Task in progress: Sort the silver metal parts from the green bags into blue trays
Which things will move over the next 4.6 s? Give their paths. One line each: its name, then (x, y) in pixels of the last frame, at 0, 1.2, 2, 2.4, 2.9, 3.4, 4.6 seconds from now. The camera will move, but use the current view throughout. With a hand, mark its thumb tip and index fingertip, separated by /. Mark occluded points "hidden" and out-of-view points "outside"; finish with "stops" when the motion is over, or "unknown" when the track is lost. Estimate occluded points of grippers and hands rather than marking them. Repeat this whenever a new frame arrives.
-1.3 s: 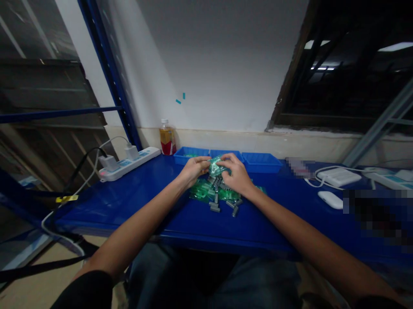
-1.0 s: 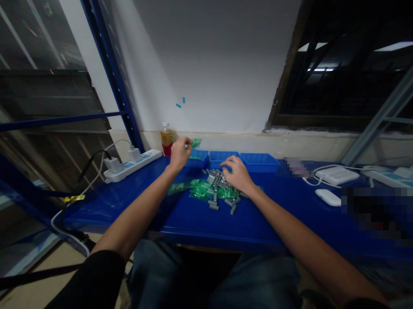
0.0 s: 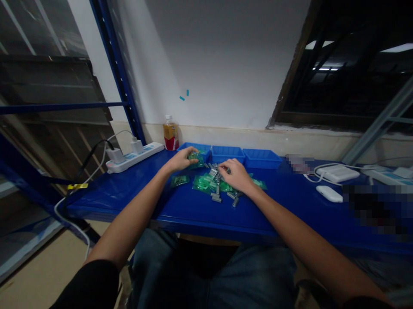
green plastic bag: (198, 160) (222, 159) (196, 149) stops
green plastic bag: (180, 181) (180, 181) (180, 181) (181, 178) (216, 160) (222, 156) (215, 161)
left hand: (199, 162)/(199, 156) (223, 171)/(223, 167) (193, 142)/(189, 145) (183, 183)/(188, 175) (212, 156)/(211, 155) (217, 154)/(218, 158) (213, 153)/(212, 164)
right hand: (219, 168)/(217, 170) (225, 157)/(221, 164) (219, 165)/(215, 164) (214, 169)/(211, 169) (218, 157)/(212, 166) (225, 160)/(219, 159) (220, 165)/(213, 159)

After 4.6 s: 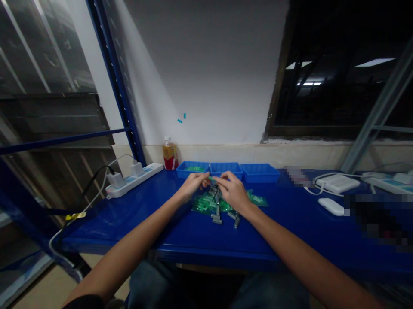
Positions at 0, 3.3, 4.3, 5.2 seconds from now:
green plastic bag: (212, 182) (230, 175) (206, 148) (195, 162)
left hand: (210, 172)/(210, 183) (221, 188)/(232, 208) (203, 153)/(204, 150) (203, 195)/(205, 190)
right hand: (219, 183)/(211, 178) (240, 185)/(236, 184) (240, 195)/(231, 191) unknown

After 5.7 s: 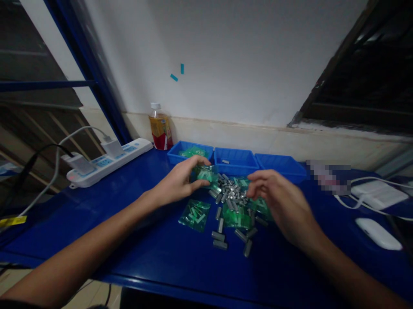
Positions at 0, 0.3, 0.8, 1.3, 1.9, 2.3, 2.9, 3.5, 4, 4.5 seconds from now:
green plastic bag: (206, 175) (244, 200) (235, 191) (211, 169) (193, 153) stops
left hand: (210, 183)/(209, 168) (237, 201)/(243, 206) (236, 181)/(230, 195) unknown
right hand: (256, 173)/(244, 176) (248, 191)/(242, 200) (251, 204)/(240, 198) (254, 190)/(248, 187) (254, 198)/(250, 196) (240, 192)/(237, 191) (237, 200)/(233, 191) (279, 170)/(280, 170) (239, 203)/(236, 196) (236, 204)/(236, 197)

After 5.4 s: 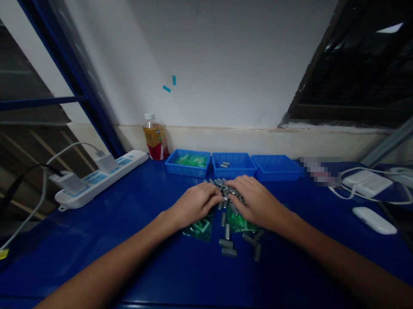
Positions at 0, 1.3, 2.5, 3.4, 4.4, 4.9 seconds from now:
silver metal part: (225, 199) (235, 163) (227, 162) stops
silver metal part: hidden hidden (215, 186) (224, 186) (231, 161) (229, 161)
left hand: (224, 198)/(221, 201) (220, 201)/(219, 201) (213, 188)/(214, 187) (225, 189)/(224, 189) (216, 194)/(216, 192) (213, 190)/(216, 188)
right hand: (230, 195)/(226, 185) (236, 162)/(240, 162) (228, 160)/(231, 161) (228, 193)/(228, 190) (232, 162)/(232, 158) (232, 161)/(230, 164)

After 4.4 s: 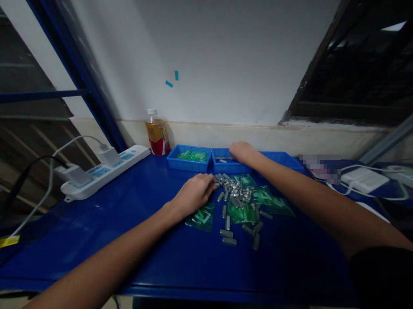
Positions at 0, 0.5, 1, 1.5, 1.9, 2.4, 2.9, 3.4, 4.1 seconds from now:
silver metal part: hidden (217, 180) (218, 177) (238, 154) (234, 157) stops
silver metal part: hidden hidden hidden hidden (210, 181) (219, 177) (225, 178) (239, 155) (241, 158)
left hand: (217, 187)/(217, 185) (214, 184)/(217, 182) (216, 176)/(213, 177) (209, 182)/(214, 178) (210, 183)/(211, 183) (216, 178)/(215, 179) (222, 182)/(225, 178) (219, 182)/(224, 178) (217, 184)/(216, 186)
right hand: (233, 158)/(233, 154) (233, 157)/(231, 160) (222, 183)/(219, 180) (240, 155)/(241, 154) (235, 157)/(235, 156) (228, 169)/(228, 165) (227, 184)/(226, 182) (240, 155)/(239, 155) (240, 159)/(242, 155)

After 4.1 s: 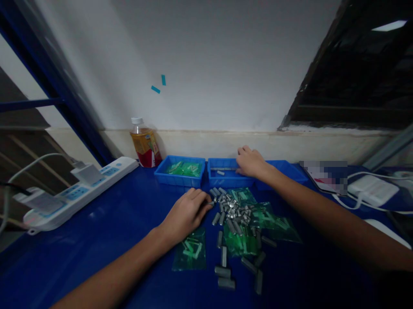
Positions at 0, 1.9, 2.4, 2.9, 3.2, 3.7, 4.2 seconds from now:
silver metal part: (212, 203) (202, 198) (202, 198) (202, 196) (203, 195) (206, 187) (221, 172)
right hand: (238, 169)/(240, 165) (225, 171)/(222, 170) (226, 168)/(224, 165) (231, 168)/(228, 165) (224, 175)/(223, 173) (218, 190)/(212, 188) (226, 176)/(225, 175)

